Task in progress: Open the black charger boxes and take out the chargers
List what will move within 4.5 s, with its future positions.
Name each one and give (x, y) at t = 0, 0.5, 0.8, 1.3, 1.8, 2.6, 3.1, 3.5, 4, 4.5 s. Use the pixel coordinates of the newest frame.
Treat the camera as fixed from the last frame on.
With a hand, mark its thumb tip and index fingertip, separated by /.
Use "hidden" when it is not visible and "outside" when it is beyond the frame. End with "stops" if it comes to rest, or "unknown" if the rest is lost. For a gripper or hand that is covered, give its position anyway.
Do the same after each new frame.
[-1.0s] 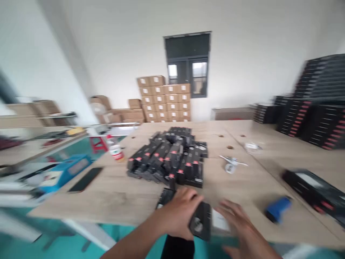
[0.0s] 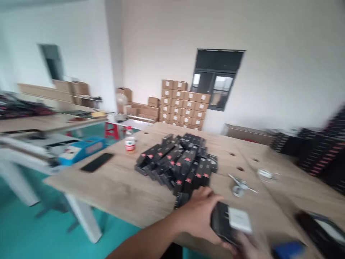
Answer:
black charger box: (218, 218) (235, 203) (234, 194) (228, 207) (232, 211) (256, 206) outside stops
white charger in clear tray: (239, 219) (240, 201) hidden hidden hidden hidden hidden hidden hidden hidden
black charger box: hidden hidden hidden hidden hidden hidden (207, 169) (213, 174) (235, 199) (230, 200)
left hand: (229, 255)/(229, 203) (238, 224)/(233, 183) (237, 216)/(223, 177) (219, 196)/(217, 188) (221, 194)/(225, 193) (238, 203)/(232, 184) (224, 229)/(235, 221) unknown
right hand: (231, 224)/(231, 209) (252, 209)/(245, 199) (251, 200)/(247, 191) (241, 199)/(239, 195) (239, 204)/(235, 195) (254, 225)/(265, 195) (260, 186)/(261, 173) (210, 173)/(213, 167) (255, 217)/(260, 204) (281, 236)/(299, 236)

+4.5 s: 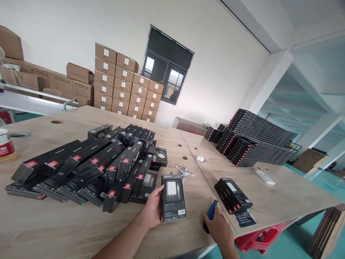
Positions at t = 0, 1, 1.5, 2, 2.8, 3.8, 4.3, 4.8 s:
black charger box: (173, 197) (169, 203) (170, 203) (169, 203) (168, 221) (160, 198) (157, 202) (162, 212)
blue utility knife: (210, 214) (185, 233) (185, 231) (186, 231) (180, 202) (177, 234) (180, 223) (193, 198)
left hand: (167, 184)/(176, 189) (166, 187)/(177, 192) (167, 186)/(179, 191) (166, 188)/(176, 191) (175, 196)/(182, 209) (165, 213)/(164, 189) (165, 222)/(155, 182) (157, 203)/(164, 199)
right hand: (206, 210)/(215, 204) (188, 248)/(185, 227) (189, 246)/(186, 225) (190, 247)/(187, 226) (188, 215)/(185, 195) (174, 251)/(174, 230) (176, 234)/(173, 220) (193, 208)/(192, 202)

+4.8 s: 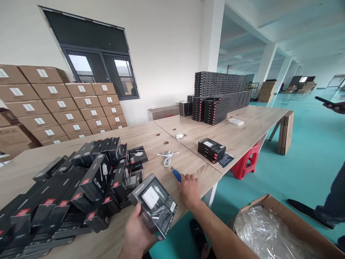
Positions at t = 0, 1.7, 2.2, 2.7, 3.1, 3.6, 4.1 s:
black charger box: (154, 204) hidden hidden (162, 194) (176, 196) (158, 229) (156, 224)
blue utility knife: (177, 176) (186, 179) stops
clear plastic wrap: hidden (175, 227) (234, 206) (264, 225) hidden hidden hidden
right hand: (181, 183)/(180, 178) (172, 198)/(173, 219) (247, 198)/(248, 208) (258, 210)/(259, 217) (205, 202)/(198, 196) (169, 233)/(162, 216) (171, 219)/(166, 204)

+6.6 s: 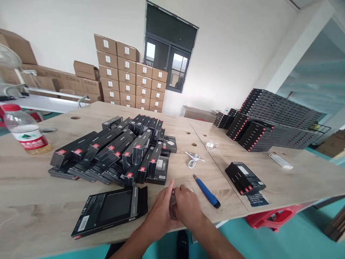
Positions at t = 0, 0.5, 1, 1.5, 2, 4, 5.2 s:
black charger box: (109, 210) (109, 210) (109, 210) (109, 210) (109, 210) (161, 198) (180, 183)
white charger in clear tray: (174, 204) (175, 204) (184, 202) (188, 197) (187, 198) (190, 192) (191, 170)
coiled white cable: hidden hidden (188, 199) (182, 206) (196, 184) (198, 159) (198, 159)
left hand: (182, 220)/(173, 179) (183, 224)/(174, 181) (179, 223)/(181, 193) (182, 218)/(189, 199) (182, 217)/(189, 196) (158, 209)/(172, 180) (176, 197)/(175, 162)
right hand: (180, 205)/(175, 196) (183, 203)/(175, 195) (189, 198)/(187, 197) (188, 211)/(183, 207) (196, 195)/(192, 198) (185, 214)/(191, 182) (198, 178)/(193, 171)

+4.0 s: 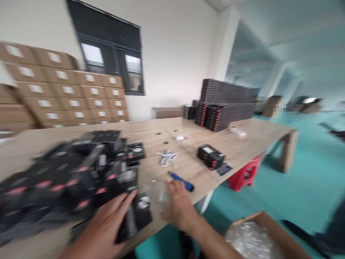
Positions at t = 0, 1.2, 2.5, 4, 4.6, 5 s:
black charger box: (124, 219) (141, 193) (136, 201) (136, 203) (155, 193) (208, 146)
white charger in clear tray: (161, 196) (152, 175) hidden hidden hidden hidden
left hand: (126, 233)/(136, 193) (143, 209)/(132, 174) (128, 195)/(127, 194) (126, 193)/(133, 188) (138, 185)/(140, 176) (153, 207)/(158, 192)
right hand: (160, 220)/(160, 185) (158, 181)/(155, 175) (151, 195)/(149, 189) (147, 184)/(140, 184) (158, 213)/(163, 180) (211, 154)/(212, 145)

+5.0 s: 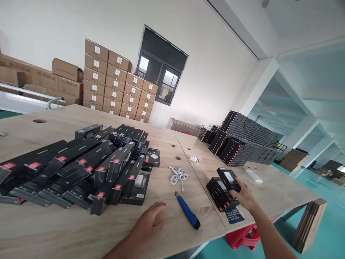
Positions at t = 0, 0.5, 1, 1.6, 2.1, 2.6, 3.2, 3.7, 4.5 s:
black charger box: (229, 180) (231, 188) stops
blue utility knife: (188, 211) (184, 209) (192, 205) (196, 204) (216, 219) (213, 208) (165, 236) (166, 235) (167, 228)
black charger box: (131, 178) (131, 178) (143, 170) (168, 228) outside (151, 226) (147, 210) (149, 211) (147, 213)
left hand: (160, 223)/(168, 209) (148, 217)/(158, 199) (137, 175)/(146, 162) (146, 230)/(160, 214) (146, 203)/(158, 222) (140, 231)/(161, 209) (143, 195)/(161, 201) (144, 196)/(160, 202) (144, 195)/(158, 205)
right hand: (231, 191)/(234, 181) (184, 216)/(188, 207) (190, 210)/(190, 204) (192, 207)/(184, 215) (209, 245)/(198, 225) (201, 214)/(196, 219) (165, 249)/(164, 232) (166, 246)/(165, 231) (169, 239)/(169, 224)

